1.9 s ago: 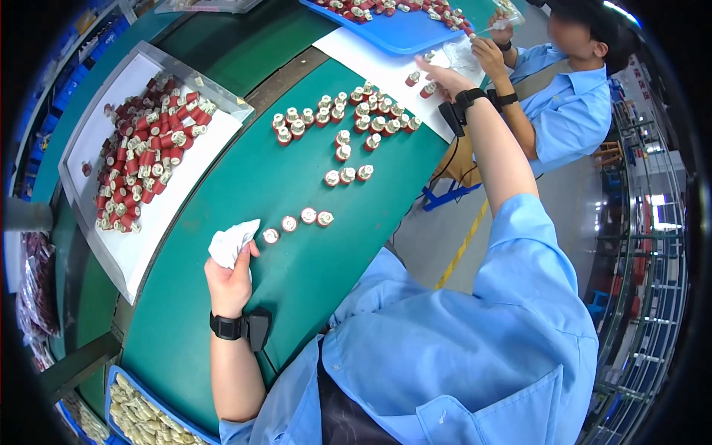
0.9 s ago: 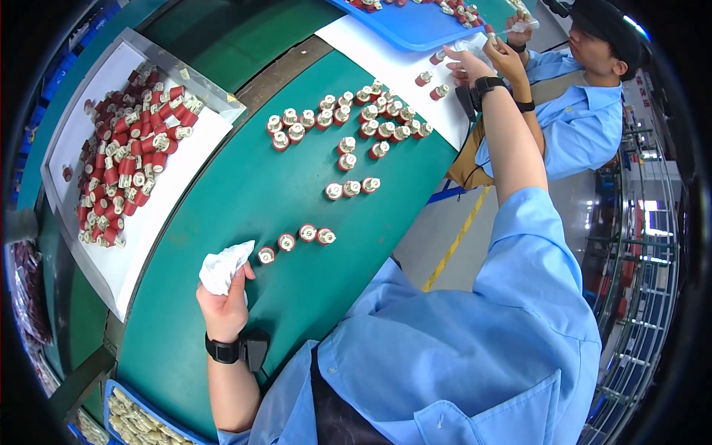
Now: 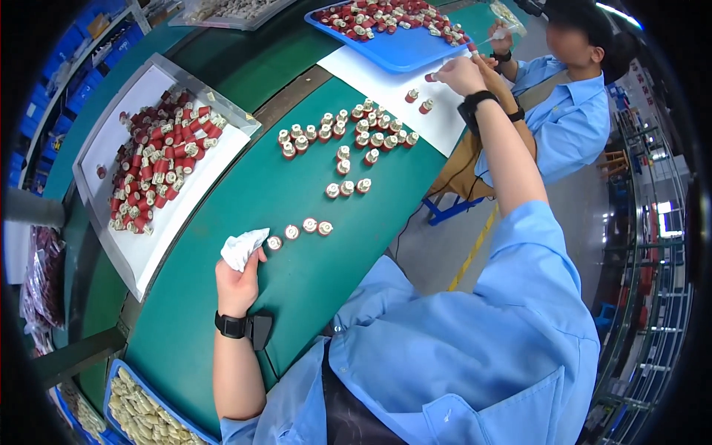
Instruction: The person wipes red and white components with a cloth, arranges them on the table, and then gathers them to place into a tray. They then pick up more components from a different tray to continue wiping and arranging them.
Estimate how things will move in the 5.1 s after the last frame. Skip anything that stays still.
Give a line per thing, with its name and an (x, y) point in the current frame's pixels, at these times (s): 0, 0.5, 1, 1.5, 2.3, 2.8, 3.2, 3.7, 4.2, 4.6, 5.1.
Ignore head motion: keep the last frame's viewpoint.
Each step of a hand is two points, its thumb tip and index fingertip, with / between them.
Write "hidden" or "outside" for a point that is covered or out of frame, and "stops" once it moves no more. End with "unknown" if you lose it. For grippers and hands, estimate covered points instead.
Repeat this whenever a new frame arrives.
white cloth: (243, 248) (243, 247) (244, 247) (245, 248) (246, 248) (245, 253) (242, 253) (248, 247) (249, 246) (232, 236) (147, 308)
red and white component: (432, 77) (433, 114) hidden hidden (430, 116) (430, 116) (430, 116) (430, 116) hidden hidden hidden
red and white component: (412, 96) (412, 96) (412, 96) (412, 96) (412, 96) (412, 96) (412, 96) (412, 96) (404, 92) (384, 103) (205, 338)
right hand: (435, 82)/(444, 81) (436, 112)/(440, 97) (411, 109)/(419, 90) (408, 101)/(416, 89) (401, 77)/(421, 80) (401, 83)/(418, 84) (399, 82)/(418, 83) (401, 92)/(417, 79) (402, 93)/(406, 81) (391, 99)/(397, 90) (223, 326)/(212, 319)

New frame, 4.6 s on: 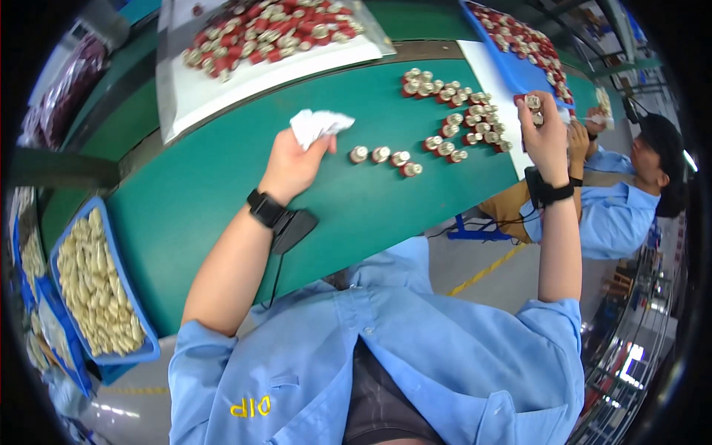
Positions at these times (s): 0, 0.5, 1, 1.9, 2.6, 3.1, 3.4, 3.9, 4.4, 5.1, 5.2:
white cloth: (318, 126) (178, 146) (179, 164) (178, 166) (178, 166) (180, 163) (149, 170) (257, 299) (275, 284) (282, 271) (276, 269)
red and white component: hidden hidden hidden hidden (311, 212) (320, 230) (315, 232) (313, 236) (298, 241) stops
red and white component: (537, 117) hidden hidden (250, 199) stops
red and white component: (532, 102) (239, 201) stops
left hand: (331, 140)/(339, 135) (194, 150)/(200, 139) (194, 168)/(200, 154) (192, 173)/(193, 158) (192, 174)/(193, 156) (193, 171)/(195, 155) (167, 173)/(168, 151) (264, 285)/(252, 275) (284, 287)/(278, 267) (279, 274)/(280, 261) (273, 272)/(277, 258)
right hand: (518, 105)/(524, 102) (251, 208)/(245, 194) (260, 218)/(243, 196) (274, 206)/(262, 179) (325, 225)/(308, 196) (322, 244)/(309, 218) (334, 248)/(319, 215) (326, 245)/(327, 225) (311, 245)/(318, 235) (316, 243)/(319, 236) (319, 241)/(318, 234)

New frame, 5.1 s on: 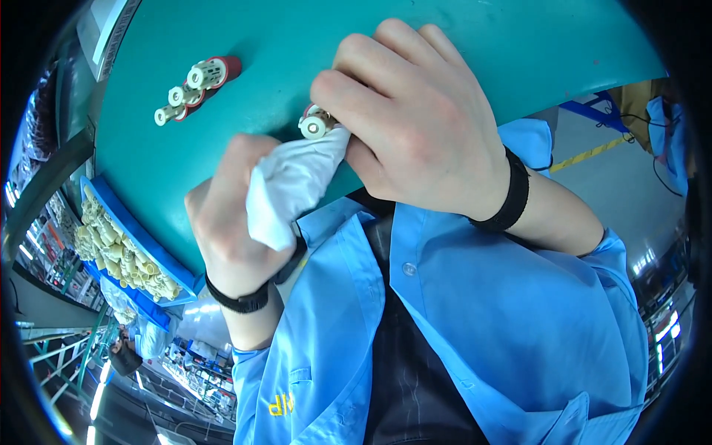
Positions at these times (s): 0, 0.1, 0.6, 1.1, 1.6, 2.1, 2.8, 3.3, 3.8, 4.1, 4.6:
white cloth: (291, 187) (282, 183) (289, 201) (304, 214) (298, 191) (306, 190) (293, 189) (281, 211) (303, 199) (298, 194) (281, 195)
left hand: (289, 190)/(281, 171) (282, 186)/(277, 166) (275, 207)/(279, 173) (288, 205)/(283, 179) (295, 210)/(291, 182) (304, 205)/(288, 187) (285, 198)/(274, 178) (286, 192)/(270, 179) (309, 192)/(290, 183) (302, 189)/(287, 178) (293, 195)/(277, 182)
right hand: (351, 119)/(347, 109) (355, 115)/(344, 106) (343, 129)/(333, 112) (338, 119)/(364, 107) (344, 125)/(365, 108) (340, 137)/(348, 111) (309, 110)/(340, 106) (343, 125)/(366, 109) (347, 129)/(346, 108) (343, 130)/(345, 110) (353, 130)/(333, 125)

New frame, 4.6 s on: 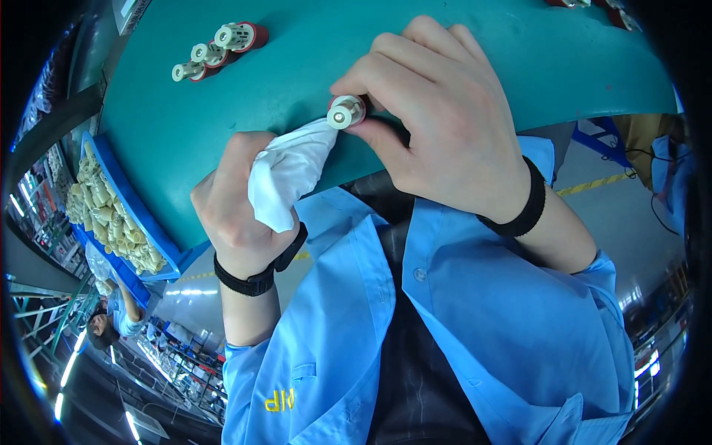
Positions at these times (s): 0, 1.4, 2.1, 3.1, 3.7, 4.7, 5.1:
white cloth: (287, 172) (143, 173) (184, 148) (283, 195) (262, 192) (297, 179) (291, 178)
red and white component: (346, 111) (417, 66) outside hidden hidden hidden hidden
red and white component: (240, 37) (240, 37) (245, 107) (312, 123) (315, 132) (333, 136) (339, 140)
left hand: (299, 174)/(285, 158) (172, 139)/(158, 115) (240, 118)/(215, 109) (300, 176)/(281, 158) (270, 174)/(266, 157) (299, 177)/(298, 167) (297, 175)/(294, 163)
right hand: (373, 116)/(357, 104) (419, 85)/(415, 63) (452, 25)/outside (343, 127)/(352, 117) (353, 131)/(368, 119) (367, 127)/(380, 120) (373, 131)/(380, 125)

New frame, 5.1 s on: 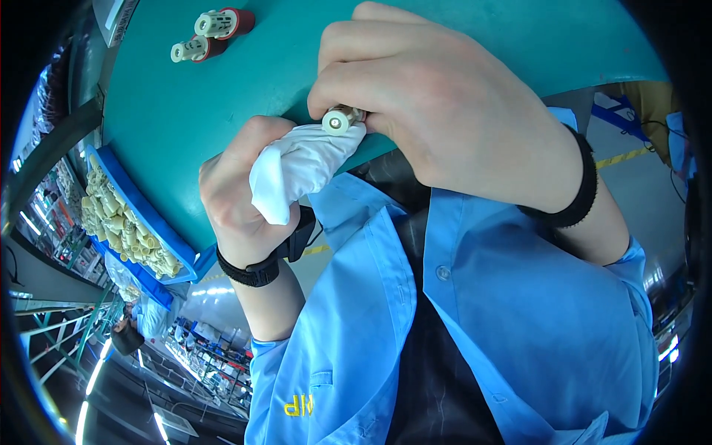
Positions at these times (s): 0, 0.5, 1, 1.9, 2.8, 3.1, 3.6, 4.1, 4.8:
white cloth: (298, 167) (295, 163) (191, 173) (154, 108) (185, 110) (168, 138) (212, 105) (249, 118) (219, 235)
red and white component: (342, 118) (351, 109) (483, 68) outside stops
red and white component: (222, 23) (222, 23) (222, 23) (222, 23) (289, 146) (345, 17) outside stops
red and white component: (194, 49) (194, 49) (194, 49) (194, 49) (218, 64) (213, 94) (273, 73) (313, 96) (318, 100)
left hand: (304, 163)/(299, 150) (296, 162)/(297, 148) (210, 158)/(200, 129) (192, 76)/(175, 65) (236, 86)/(220, 78) (214, 111)/(200, 99) (269, 98)/(257, 80) (315, 112)/(291, 90) (296, 263)/(247, 198)
right hand: (380, 105)/(386, 97) (380, 103)/(391, 95) (494, 81)/(468, 41) unknown

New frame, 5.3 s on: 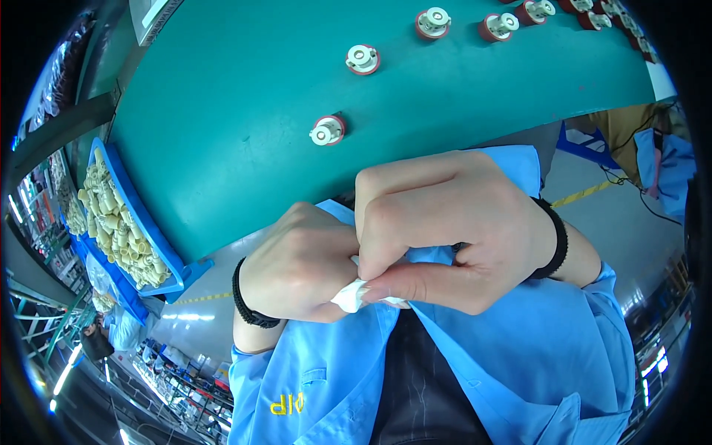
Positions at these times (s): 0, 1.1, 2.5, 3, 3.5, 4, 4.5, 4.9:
white cloth: (358, 294) (392, 293) (284, 194) (264, 179) (285, 190) (304, 183) (302, 191) (284, 211)
left hand: (378, 301)/(385, 282) (433, 317)/(419, 251) (306, 195)/(294, 185) (270, 186)/(279, 174) (283, 199)/(282, 181) (302, 190)/(311, 171) (300, 199)/(313, 174) (282, 209)/(284, 183)
right hand: (372, 293)/(371, 276) (367, 269)/(368, 255) (345, 136)/(353, 135) (340, 135)/(348, 136) (346, 138)/(353, 139) (345, 138)/(350, 130) (342, 140)/(353, 134) (342, 140)/(354, 137)

